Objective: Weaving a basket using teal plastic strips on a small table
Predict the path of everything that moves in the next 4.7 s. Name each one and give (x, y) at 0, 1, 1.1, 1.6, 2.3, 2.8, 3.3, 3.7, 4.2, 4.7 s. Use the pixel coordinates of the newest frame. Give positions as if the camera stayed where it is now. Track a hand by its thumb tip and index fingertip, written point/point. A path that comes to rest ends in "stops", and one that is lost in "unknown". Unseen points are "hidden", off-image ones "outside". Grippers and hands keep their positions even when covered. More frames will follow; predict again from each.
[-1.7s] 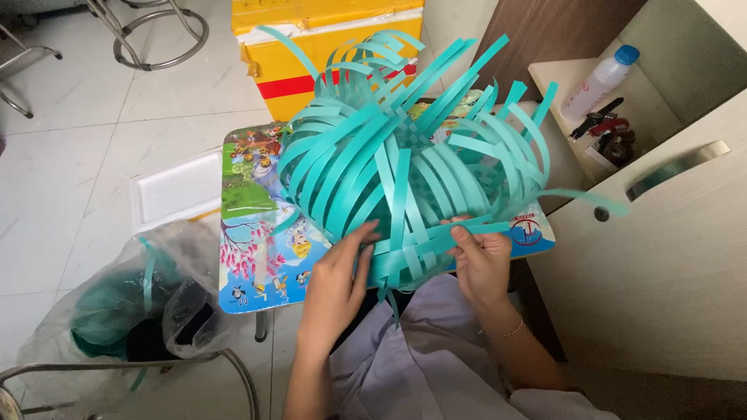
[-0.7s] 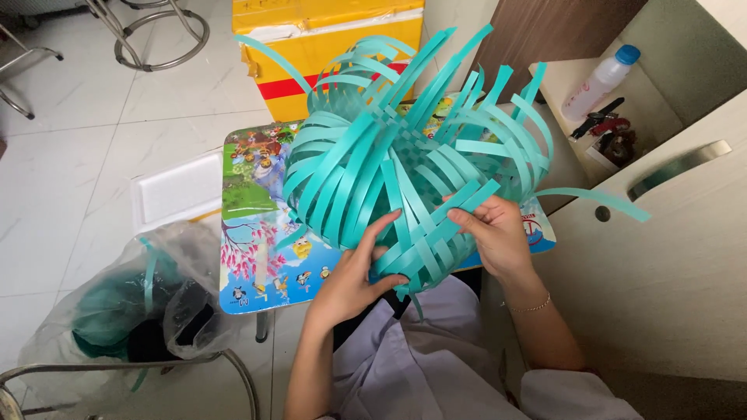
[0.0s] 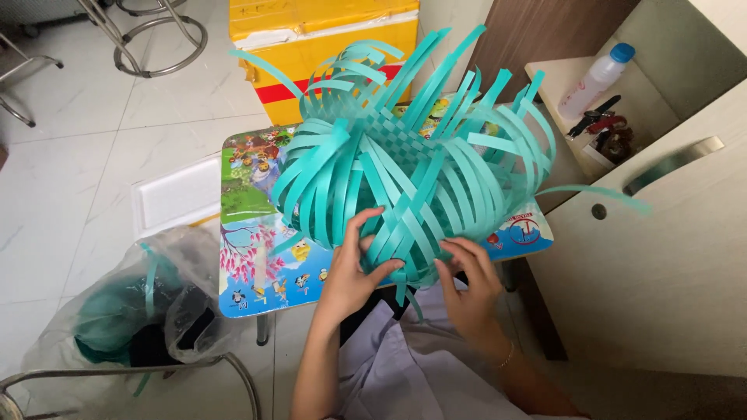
left hand: (405, 266)/(385, 209) (413, 260)/(396, 203) (414, 261)/(397, 202) (418, 265)/(396, 200) (419, 260)/(387, 190) (394, 254)/(374, 211) (403, 250)/(402, 229) (403, 247)/(399, 236) (395, 269)/(382, 223) (406, 254)/(398, 238)
right hand: (437, 255)/(439, 242) (420, 257)/(420, 254) (419, 256)/(419, 254) (420, 256)/(425, 241) (420, 251)/(421, 245) (418, 246)/(422, 249) (417, 244)/(421, 250) (418, 245)/(419, 249) (433, 232)/(437, 229) (429, 246)/(434, 243)

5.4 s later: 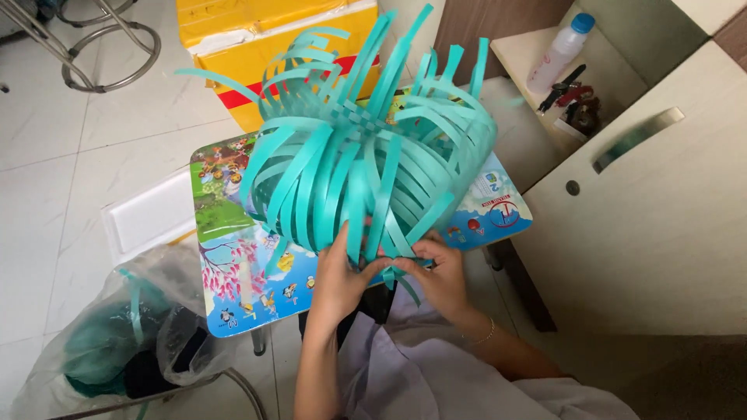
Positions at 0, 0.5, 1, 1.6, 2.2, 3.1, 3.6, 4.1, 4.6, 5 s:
teal plastic strip basket: (369, 154) (364, 165) (373, 168) stops
left hand: (393, 259)/(371, 211) (384, 265)/(328, 201) (368, 303)/(357, 273) (344, 288)/(282, 273) (381, 282)/(376, 263) (383, 279)/(377, 262) (369, 273)/(362, 257) (357, 279)/(362, 272) (379, 255)/(375, 250) (384, 262)/(386, 259)
right hand: (395, 258)/(411, 257) (401, 270)/(405, 252) (403, 275)/(399, 278) (399, 279)/(401, 279) (400, 280)/(403, 275) (388, 274)/(398, 272) (392, 269)/(404, 274) (402, 265)/(406, 264) (390, 278)/(400, 276) (388, 272)/(393, 269)

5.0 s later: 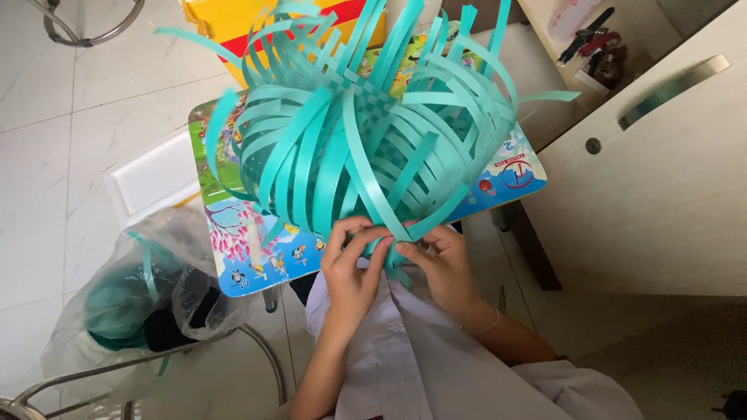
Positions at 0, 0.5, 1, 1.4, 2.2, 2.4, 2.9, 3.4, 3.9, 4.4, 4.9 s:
left hand: (389, 235)/(391, 232) (392, 242)/(388, 216) (413, 228)/(415, 226) (417, 237)/(421, 230) (405, 232)/(417, 217) (393, 230)/(403, 226) (408, 196)/(406, 196) (432, 233)/(460, 201) (434, 213)/(452, 193) (403, 212)/(410, 202) (378, 246)/(381, 228)
right hand: (392, 244)/(398, 241) (398, 240)/(398, 238) (406, 243)/(404, 241) (409, 247)/(409, 242) (406, 236)/(402, 227) (407, 244)/(405, 232) (407, 252)/(406, 245) (409, 246)/(406, 245) (407, 238)/(405, 225) (417, 241)/(416, 227) (424, 239)/(422, 226)

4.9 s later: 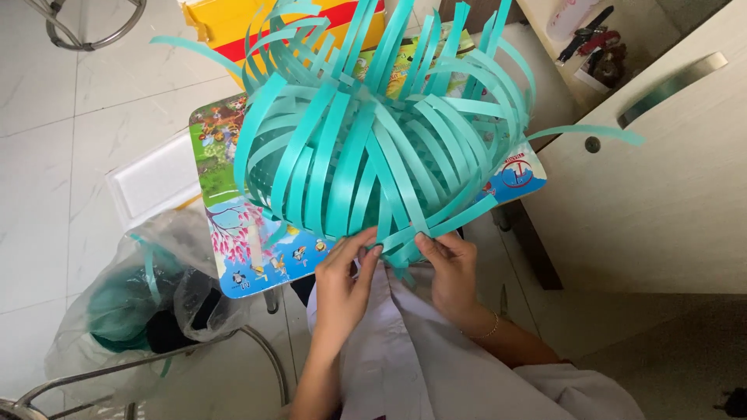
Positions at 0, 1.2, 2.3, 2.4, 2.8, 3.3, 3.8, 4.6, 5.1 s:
left hand: (376, 247)/(379, 229) (369, 252)/(379, 231) (387, 267)/(380, 239) (382, 259)/(380, 232) (376, 265)/(380, 262) (374, 299)/(364, 271) (371, 315)/(377, 296) (392, 238)/(386, 222) (385, 227)/(380, 232)
right hand: (423, 239)/(421, 227) (419, 229)/(418, 211) (417, 235)/(414, 227) (419, 231)/(416, 221) (422, 234)/(418, 225) (417, 226)/(413, 224) (418, 235)/(417, 225) (431, 239)/(431, 227) (425, 239)/(424, 227)

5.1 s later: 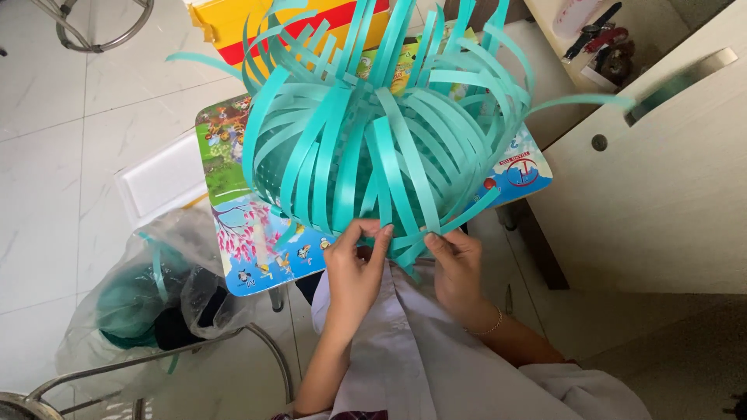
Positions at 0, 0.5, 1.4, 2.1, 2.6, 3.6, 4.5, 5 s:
left hand: (389, 227)/(383, 231) (400, 239)/(396, 241) (391, 251)/(388, 226) (386, 241)/(364, 244) (392, 236)/(366, 233) (382, 232)/(390, 228) (404, 251)/(392, 236) (399, 251)/(377, 212)
right hand: (430, 238)/(428, 226) (420, 233)/(417, 221) (420, 227)/(415, 221) (422, 235)/(418, 229) (430, 228)/(426, 223) (427, 227)/(421, 223) (429, 225)/(426, 209) (451, 212)/(463, 213)

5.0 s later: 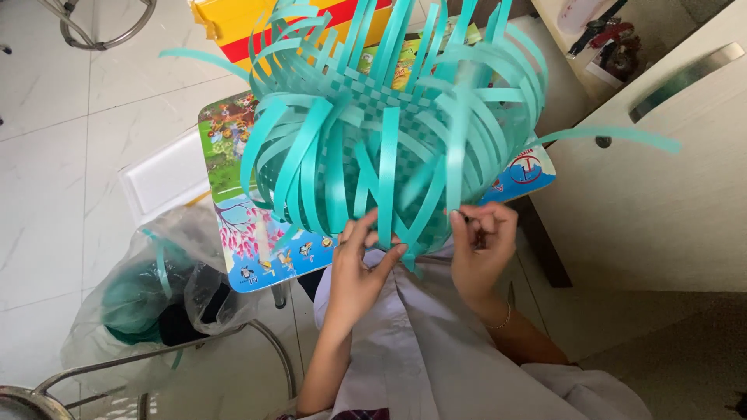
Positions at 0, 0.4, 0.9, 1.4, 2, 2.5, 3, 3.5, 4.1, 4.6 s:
left hand: (401, 247)/(379, 208) (401, 246)/(394, 237) (407, 246)/(394, 248) (395, 243)/(405, 237) (392, 249)/(385, 235) (397, 246)/(391, 251) (393, 245)/(370, 245) (382, 243)/(373, 245) (398, 237)/(384, 234) (405, 250)/(376, 228)
right hand: (453, 208)/(466, 209) (422, 227)/(423, 220) (414, 234)/(420, 218) (426, 226)/(426, 236) (413, 231)/(417, 228) (423, 219)/(423, 217) (422, 224)/(429, 219) (433, 237)/(436, 239) (406, 232)/(414, 227) (406, 243)/(405, 230)

